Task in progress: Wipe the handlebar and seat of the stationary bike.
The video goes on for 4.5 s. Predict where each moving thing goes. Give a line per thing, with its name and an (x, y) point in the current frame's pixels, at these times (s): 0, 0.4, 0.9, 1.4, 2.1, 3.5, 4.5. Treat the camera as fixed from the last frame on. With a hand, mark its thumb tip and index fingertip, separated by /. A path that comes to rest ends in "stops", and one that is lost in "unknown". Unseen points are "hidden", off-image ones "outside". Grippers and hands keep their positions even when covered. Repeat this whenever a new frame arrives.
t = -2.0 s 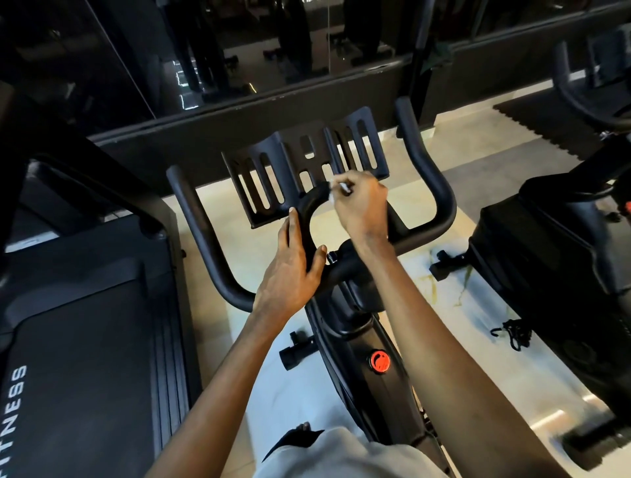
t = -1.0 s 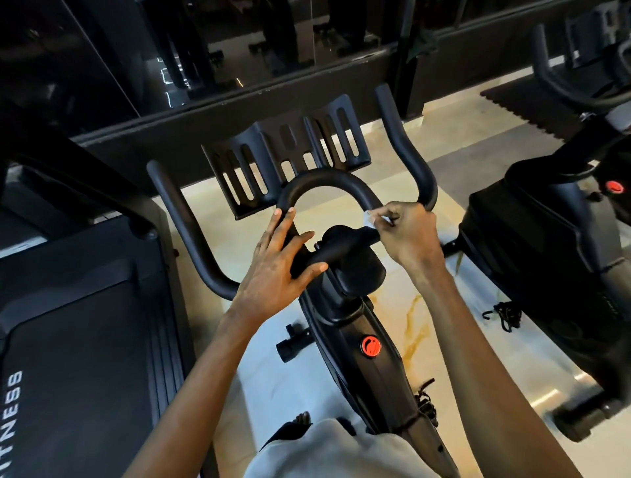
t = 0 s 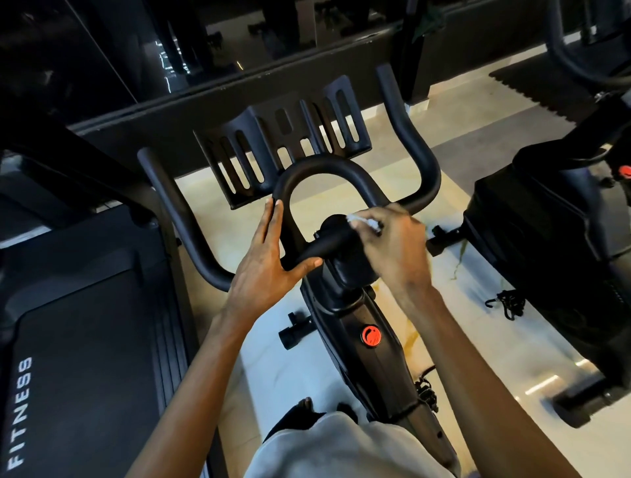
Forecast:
small crumpled white wipe: (362, 222) (349, 211) (320, 222) (363, 252) (370, 262) (400, 216) (415, 204)
left hand: (319, 261)/(277, 199) (310, 265)/(268, 204) (310, 264)/(268, 197) (310, 256)/(315, 229) (330, 251)/(328, 219) (374, 232)/(363, 196) (385, 224)/(371, 181)
right hand: (354, 223)/(351, 216) (349, 211)/(346, 203) (318, 225)/(316, 224) (363, 251)/(365, 247) (366, 263)/(368, 252) (398, 219)/(399, 203) (416, 204)/(413, 191)

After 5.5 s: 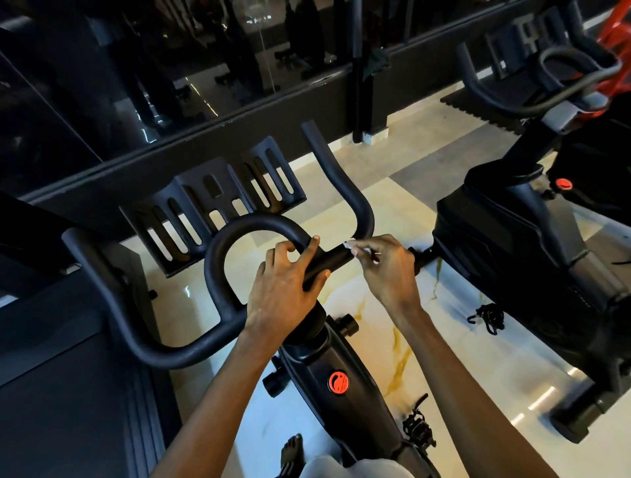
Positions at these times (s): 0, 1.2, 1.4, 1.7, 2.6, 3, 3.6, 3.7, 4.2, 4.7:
small crumpled white wipe: (352, 245) (355, 197) (354, 198) (345, 188) (349, 188) (339, 173) (334, 169) (327, 159) (321, 147) (320, 136)
left hand: (323, 270)/(311, 235) (355, 254)/(333, 251) (360, 246)/(341, 247) (360, 246)/(344, 246) (368, 237)/(350, 218) (370, 235)/(349, 223) (373, 235)/(353, 204) (372, 234)/(352, 205) (371, 220)/(350, 194) (370, 220)/(349, 193)
right hand: (356, 249)/(348, 242) (359, 201)/(351, 203) (357, 198)/(350, 198) (351, 188)/(342, 187) (352, 191)/(348, 188) (340, 174)/(341, 172) (338, 172)/(335, 167) (329, 159)/(325, 158) (324, 148)/(321, 145) (326, 131)/(323, 131)

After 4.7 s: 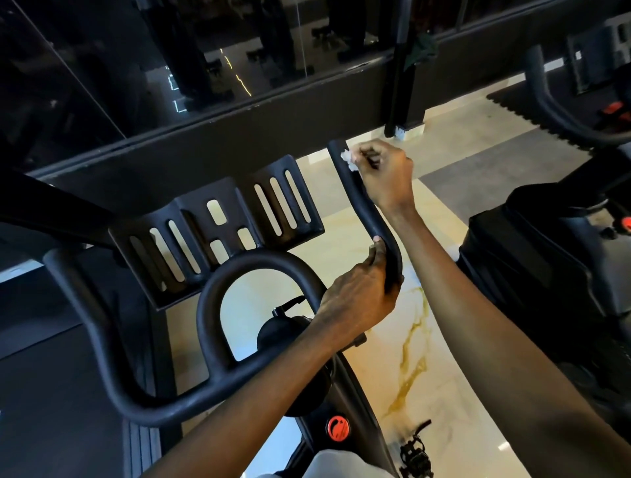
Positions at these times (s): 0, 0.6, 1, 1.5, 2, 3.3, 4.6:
small crumpled white wipe: (349, 160) (348, 155) (343, 179) (237, 225) (174, 282) (151, 278) (154, 244)
left hand: (398, 272)/(376, 232) (394, 274)/(381, 235) (384, 281)/(374, 254) (149, 245)/(144, 222) (106, 240)/(115, 230) (99, 233)/(117, 211) (108, 238)/(111, 216)
right hand: (357, 154)/(353, 153) (355, 154)/(354, 151) (348, 176)/(348, 173) (245, 223)/(240, 212) (181, 281)/(176, 284) (155, 286)/(148, 282) (146, 246)/(139, 238)

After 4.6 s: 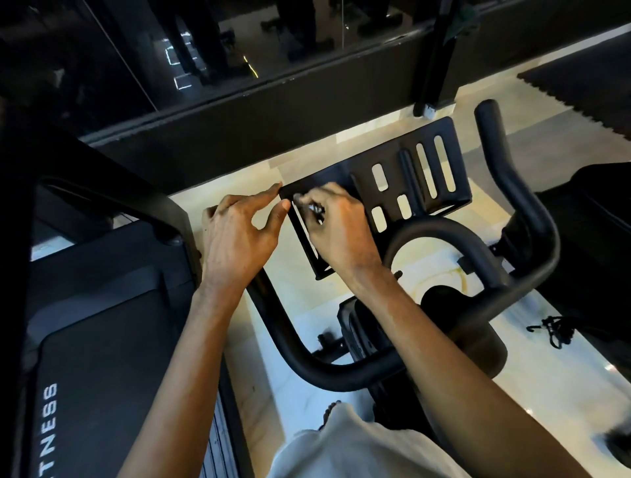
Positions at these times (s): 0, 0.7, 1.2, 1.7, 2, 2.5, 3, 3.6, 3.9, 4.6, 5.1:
small crumpled white wipe: (315, 210) (327, 211) (334, 238) (329, 205) (345, 237) (380, 191) (373, 202) (370, 179) (387, 165) (418, 147) (424, 162)
left hand: (281, 202)/(274, 179) (299, 206)/(289, 180) (297, 204)/(291, 180) (295, 203)/(294, 178) (296, 201)/(300, 173) (336, 183)/(327, 159) (337, 186)/(328, 156) (337, 185)/(325, 154) (337, 184)/(326, 154) (369, 171)/(358, 145) (381, 162)/(368, 141)
right hand: (307, 212)/(299, 204) (348, 228)/(323, 217) (349, 236)/(327, 232) (360, 225)/(333, 208) (355, 239)/(342, 227) (380, 204)/(377, 185) (378, 210)/(369, 199) (376, 178)/(365, 169) (394, 160)/(383, 155) (429, 149)/(424, 139) (424, 176)/(422, 165)

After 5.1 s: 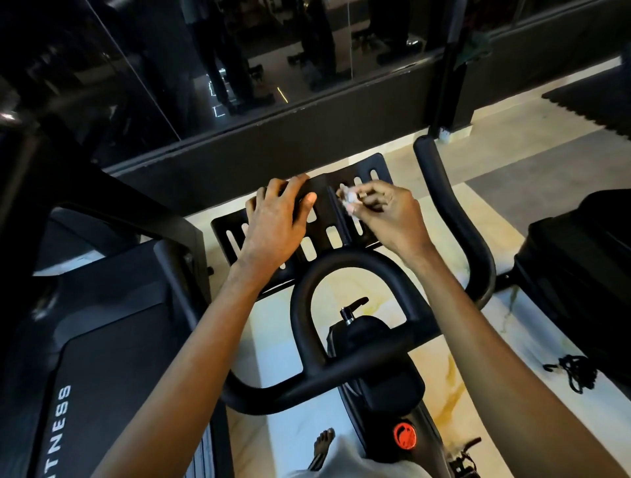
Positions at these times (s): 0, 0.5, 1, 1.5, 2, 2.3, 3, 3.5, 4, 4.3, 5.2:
small crumpled white wipe: (349, 196) (357, 223) (356, 233) (340, 180) (341, 177) (362, 200) (355, 182) (378, 177) (391, 215) (381, 235) (404, 303)
left hand: (307, 196)/(301, 176) (317, 192)/(308, 176) (321, 187)/(312, 176) (323, 192)/(313, 174) (322, 191)/(311, 172) (321, 192)/(310, 171) (324, 191)/(313, 170) (329, 193)/(313, 170) (329, 195)/(312, 170) (330, 201)/(314, 170) (331, 295)/(319, 252)
right hand: (349, 209)/(348, 199) (360, 222)/(356, 213) (360, 236)/(353, 225) (350, 197)/(337, 185) (352, 190)/(337, 179) (382, 216)/(360, 204) (369, 199)/(357, 189) (392, 184)/(381, 175) (409, 223)/(398, 213) (387, 234)/(377, 236) (415, 314)/(402, 298)

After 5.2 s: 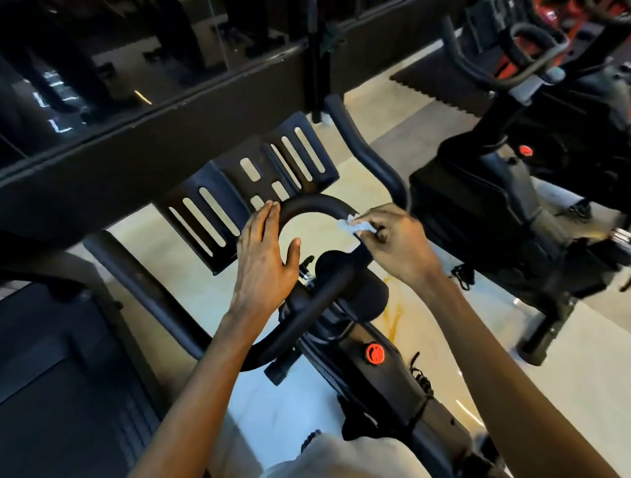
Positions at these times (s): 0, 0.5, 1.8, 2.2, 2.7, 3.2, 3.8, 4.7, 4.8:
small crumpled white wipe: (355, 226) (358, 298) outside outside outside outside outside outside outside
left hand: (294, 238)/(271, 204) (297, 246)/(277, 203) (556, 426)/(562, 406) outside outside outside outside outside outside
right hand: (365, 231)/(353, 221) (370, 310)/(360, 300) outside outside outside outside outside outside outside

